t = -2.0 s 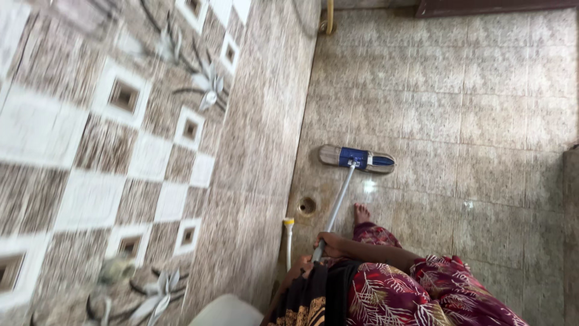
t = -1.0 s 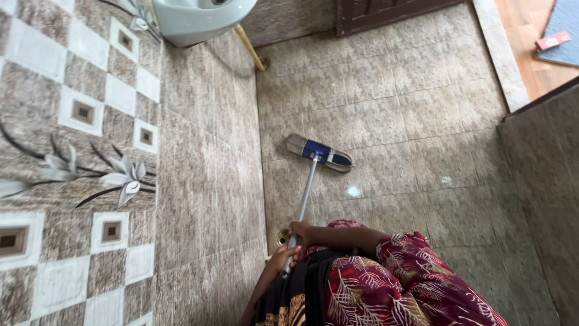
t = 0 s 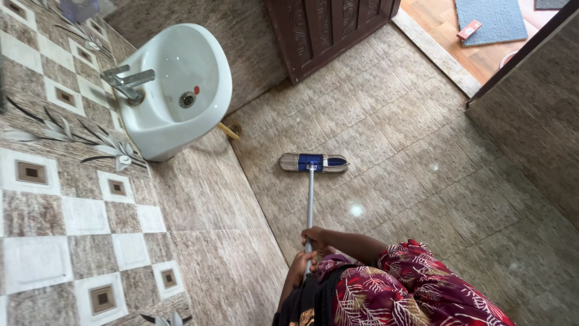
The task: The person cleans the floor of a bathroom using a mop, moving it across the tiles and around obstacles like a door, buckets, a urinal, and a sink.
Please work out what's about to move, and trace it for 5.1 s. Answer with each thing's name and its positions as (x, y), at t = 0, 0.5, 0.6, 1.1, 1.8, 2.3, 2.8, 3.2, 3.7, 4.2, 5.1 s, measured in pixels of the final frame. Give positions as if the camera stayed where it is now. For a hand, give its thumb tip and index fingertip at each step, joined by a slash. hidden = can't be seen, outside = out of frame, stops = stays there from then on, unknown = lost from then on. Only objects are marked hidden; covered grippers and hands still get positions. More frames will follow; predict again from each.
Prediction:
flat mop with blue head and grey handle: (311, 190) (303, 197) (302, 199) (301, 183) (301, 119) (300, 148) (301, 184) (301, 157) (310, 96) (308, 101) (315, 118)
left hand: (317, 248)/(316, 251) (302, 259)/(300, 265) (300, 260)/(299, 267) (299, 245)/(299, 252) (301, 164)/(301, 166) (294, 204)/(294, 206) (292, 241)/(296, 245) (285, 217)/(288, 219) (308, 142)/(307, 145) (303, 149)/(302, 150) (281, 164)/(280, 167)
right hand: (298, 235)/(299, 238) (289, 242)/(291, 244) (289, 248)/(291, 251) (286, 235)/(286, 238) (289, 152)/(291, 155) (284, 187)/(286, 191) (283, 229)/(284, 232) (279, 203)/(278, 206) (297, 132)/(299, 135) (295, 133)/(296, 136) (283, 155)/(283, 156)

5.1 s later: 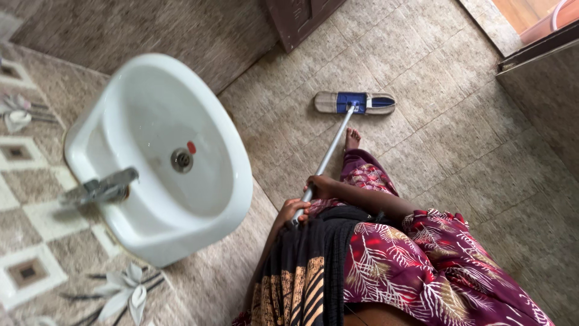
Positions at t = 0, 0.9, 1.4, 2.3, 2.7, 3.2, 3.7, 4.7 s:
flat mop with blue head and grey handle: (338, 136) (377, 35) (352, 88) (377, 45) outside outside (365, 34) outside
left hand: (307, 204)/(306, 207) (354, 108)/(350, 99) (314, 154)/(318, 141) (330, 113)/(336, 104) (369, 55)/(368, 50) (368, 51)/(371, 48) (315, 75)/(315, 77) (367, 20)/(373, 18)
right hand: (304, 182)/(304, 183) (345, 78)/(345, 83) (313, 127)/(312, 131) (331, 91)/(330, 93) (368, 34)/(367, 37) (367, 27)/(366, 32) (321, 54)/(320, 57) (375, 5)/(373, 8)

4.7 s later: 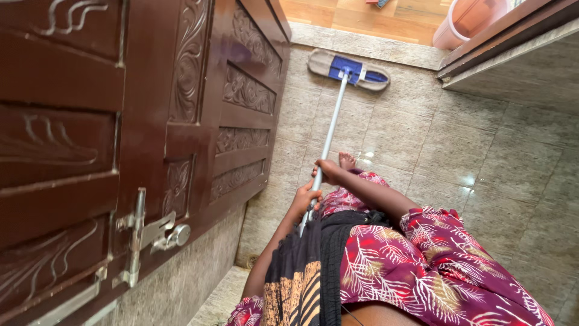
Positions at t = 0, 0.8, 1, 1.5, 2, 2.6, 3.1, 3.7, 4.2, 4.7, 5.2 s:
flat mop with blue head and grey handle: (337, 110) (330, 149) (327, 178) (338, 169) (376, 114) (372, 128) (365, 187) (402, 160) (440, 134) (414, 153) (386, 168)
left hand: (319, 193)/(321, 179) (306, 221)/(308, 220) (292, 242)/(295, 241) (301, 234)/(302, 235) (340, 190)/(344, 184) (334, 202)/(334, 196) (317, 235)/(317, 235) (338, 208)/(340, 207) (369, 182)/(374, 179) (343, 184)/(345, 184) (313, 174)/(314, 175)
right hand: (313, 161)/(313, 164) (303, 184)/(304, 187) (295, 205)/(295, 208) (302, 201)/(302, 203) (335, 157)/(334, 160) (331, 164)/(330, 165) (324, 203)/(323, 204) (347, 181)/(347, 182) (379, 154)/(377, 156) (359, 156)/(356, 159) (331, 158)/(328, 159)

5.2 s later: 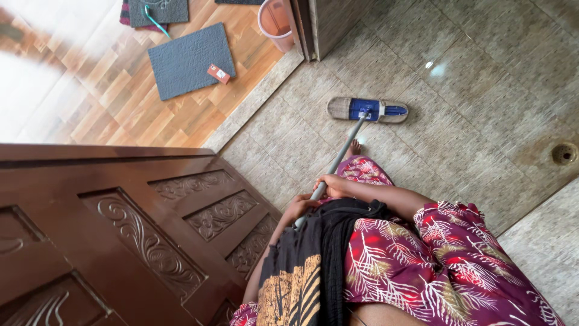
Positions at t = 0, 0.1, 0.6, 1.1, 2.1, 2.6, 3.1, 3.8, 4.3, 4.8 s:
flat mop with blue head and grey handle: (348, 141) (350, 138) (384, 61) (410, 23) (359, 58) (392, 25) outside (410, 5) (350, 60) (341, 82)
left hand: (317, 204)/(319, 202) (316, 200)/(321, 196) (346, 133)/(348, 127) (369, 89)/(369, 85) (311, 103)/(309, 112) (336, 78)/(336, 83) (417, 6)/(416, 14) (361, 51)/(364, 55) (312, 101)/(311, 104) (316, 122)/(299, 108)
right hand: (314, 180)/(313, 183) (314, 176)/(313, 179) (343, 109)/(343, 112) (363, 67)/(364, 71) (314, 79)/(312, 91) (340, 50)/(337, 63) outside/(410, 1) (362, 41)/(362, 47) (312, 89)/(315, 92) (312, 101)/(311, 107)

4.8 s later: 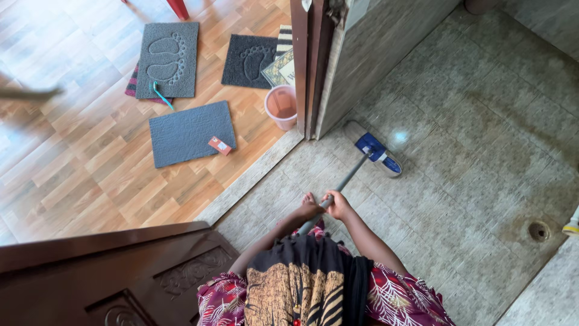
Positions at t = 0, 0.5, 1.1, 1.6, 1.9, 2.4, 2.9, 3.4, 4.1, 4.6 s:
flat mop with blue head and grey handle: (354, 171) (344, 194) (309, 214) (287, 211) (284, 203) (304, 192) (299, 195) (281, 201) (301, 191) (280, 202)
left hand: (331, 206)/(311, 190) (323, 229)/(323, 234) (277, 236)/(275, 243) (255, 244)/(249, 243) (246, 245)/(244, 244) (268, 222)/(268, 224) (260, 227)/(254, 228) (244, 233)/(240, 235) (267, 225)/(261, 226) (252, 228)/(246, 229)
right hand: (326, 187)/(326, 193) (322, 205)/(322, 213) (280, 220)/(281, 227) (260, 217)/(257, 226) (253, 206)/(247, 218) (272, 200)/(268, 210) (264, 203)/(262, 210) (242, 212)/(240, 219) (266, 202)/(262, 211) (250, 209)/(245, 215)

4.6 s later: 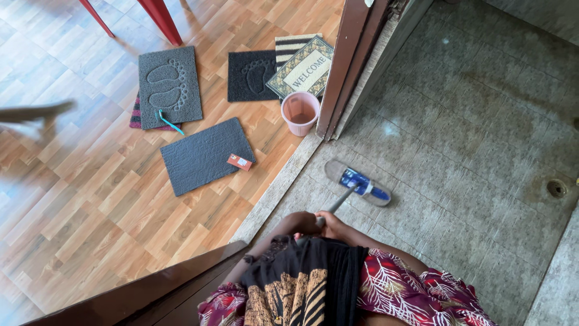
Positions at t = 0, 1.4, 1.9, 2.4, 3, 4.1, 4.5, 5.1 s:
flat mop with blue head and grey handle: (341, 200) (356, 186) (351, 189) (336, 200) (353, 187) (349, 193) (351, 189) (374, 167)
left hand: (318, 232)/(310, 234) (332, 226)/(324, 226) (323, 227)/(315, 228) (311, 237)/(304, 238) (325, 228)/(323, 227) (321, 234)/(319, 237) (327, 240)/(330, 239) (351, 205)/(347, 210)
right hand: (313, 212)/(309, 219) (322, 201)/(320, 212) (317, 205)/(317, 210) (311, 217)/(307, 224) (317, 207)/(313, 212) (318, 214)/(315, 216) (317, 211)/(318, 215) (342, 182)/(340, 188)

